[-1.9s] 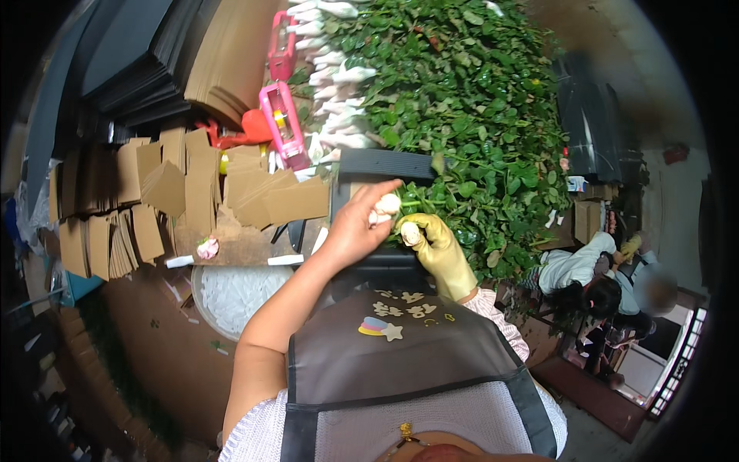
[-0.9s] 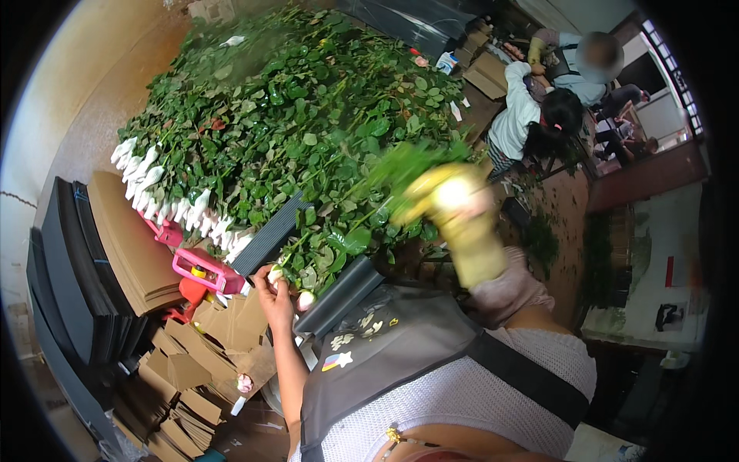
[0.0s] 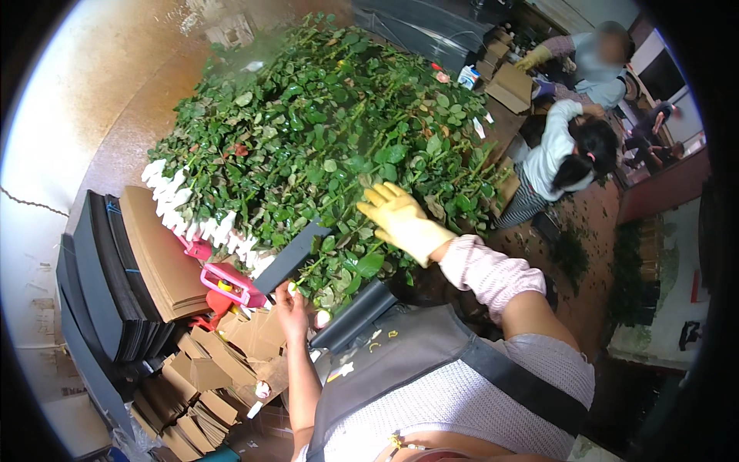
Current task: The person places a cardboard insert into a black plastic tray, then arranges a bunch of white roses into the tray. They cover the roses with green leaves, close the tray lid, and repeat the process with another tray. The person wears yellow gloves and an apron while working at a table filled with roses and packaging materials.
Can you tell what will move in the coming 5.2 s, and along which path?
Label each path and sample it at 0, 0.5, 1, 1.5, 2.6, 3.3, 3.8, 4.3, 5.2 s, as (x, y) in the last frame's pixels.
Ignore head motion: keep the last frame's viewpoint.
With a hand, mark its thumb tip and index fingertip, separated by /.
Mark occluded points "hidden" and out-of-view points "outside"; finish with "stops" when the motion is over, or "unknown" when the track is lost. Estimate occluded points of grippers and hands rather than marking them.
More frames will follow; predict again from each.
long-stemmed pale pink rose: hidden hidden hidden hidden (269, 234) (292, 250) (334, 277) (318, 295) (315, 305)
white mesh bud sleeve: hidden hidden hidden hidden (212, 343) (246, 314) (304, 371) hidden hidden
left hand: (297, 290)/(291, 281) (306, 295)/(299, 285) (304, 299)/(298, 291) (311, 306)/(299, 295) (273, 297)/(210, 295) (234, 329)/(226, 303) (288, 365)/(296, 367) (301, 331)/(302, 326) (343, 314)/(309, 292)
right hand: (377, 222)/(367, 206) (388, 226)/(384, 217) (323, 162)/(316, 156) (363, 187)/(352, 183) (334, 170)/(305, 163) (358, 175)/(316, 175) (397, 194)/(375, 187) (347, 257)/(338, 248) (329, 304)/(331, 293)

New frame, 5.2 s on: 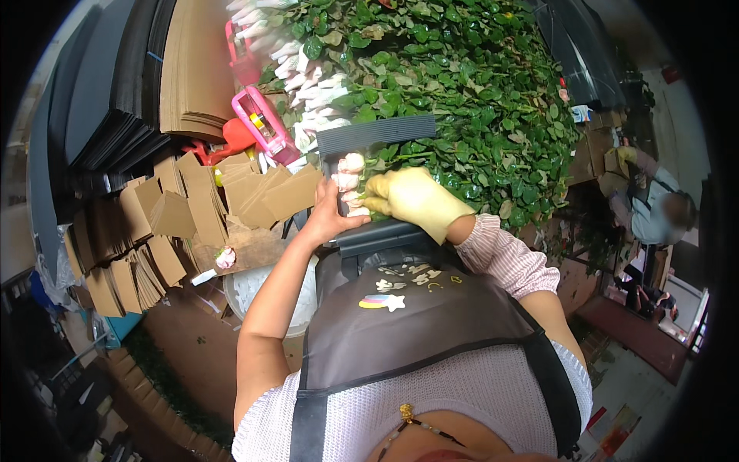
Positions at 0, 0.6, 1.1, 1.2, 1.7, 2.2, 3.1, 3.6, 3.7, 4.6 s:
left hand: (367, 221)/(343, 178) (365, 209)/(353, 195) (368, 205)/(349, 176) (368, 204)/(354, 178) (366, 192)/(353, 179) (363, 187)/(344, 170) (356, 179)/(341, 172) (309, 182)/(309, 180) (338, 180)/(324, 172) (346, 195)/(322, 161)
right hand: (370, 204)/(375, 193) (376, 198)/(376, 189) (375, 184)/(376, 181) (375, 186)/(375, 180) (373, 170)/(376, 166) (375, 181)/(374, 176) (374, 180)/(358, 163) (391, 214)/(392, 204) (387, 214)/(387, 204) (366, 222)/(368, 211)

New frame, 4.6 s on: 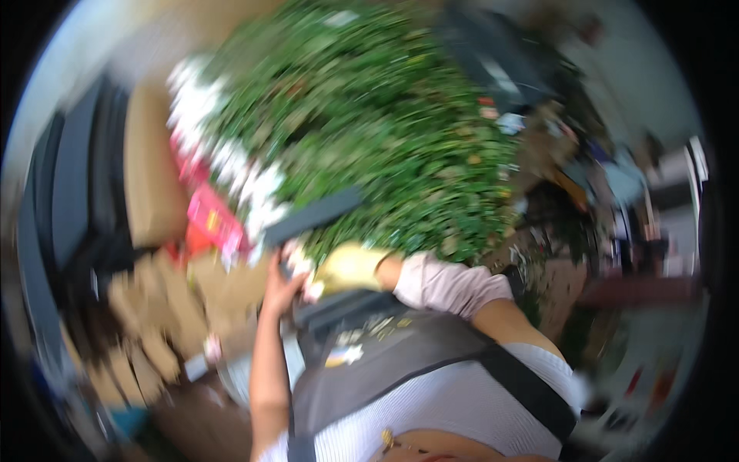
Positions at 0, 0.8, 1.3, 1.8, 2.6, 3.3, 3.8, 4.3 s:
black corrugated wrapping sheet: (329, 266) (366, 284) (318, 260) (325, 254) (334, 239) (328, 253) stops
brown cardboard insert: hidden hidden hidden hidden (243, 278) (313, 266) (309, 262) (307, 270)
left hand: (304, 274)/(277, 248) (285, 268)/(269, 244) (270, 284)/(263, 270) (333, 274)/(322, 239) (335, 278)/(329, 238) (286, 283)/(281, 264) (313, 283)/(309, 275) (307, 290)/(306, 281)
right hand: (323, 294)/(324, 283) (386, 268)/(369, 282) (335, 271)/(338, 253) (338, 267)/(336, 259) (247, 269)/(249, 255) (324, 257)/(336, 261) (335, 158)/(331, 149) (361, 134)/(354, 130)

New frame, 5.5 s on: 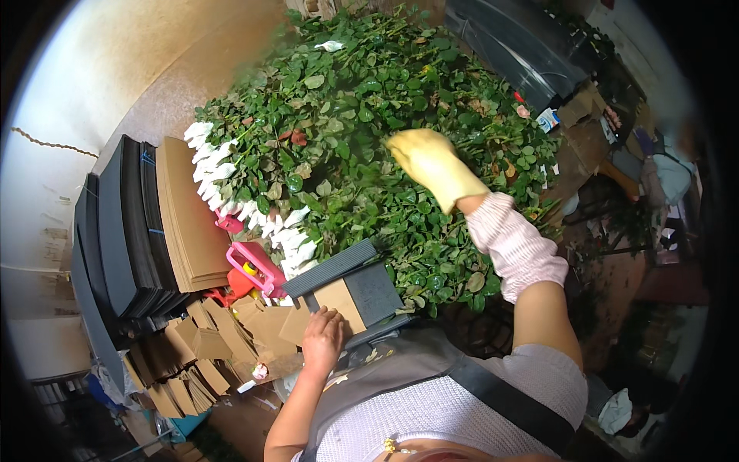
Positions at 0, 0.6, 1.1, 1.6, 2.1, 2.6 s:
rose with white mesh sleeve: (375, 162) (364, 163) (332, 264) (421, 302) (416, 308) (416, 308)
left hand: (339, 324)/(339, 316) (340, 322)/(338, 313) (344, 328)/(336, 306) (349, 334)/(344, 309) stops
right hand: (401, 152)/(400, 145) (395, 135)/(389, 119) (416, 212)/(409, 209) (471, 280)/(466, 281) (404, 208)/(384, 179) (376, 186)/(358, 174)

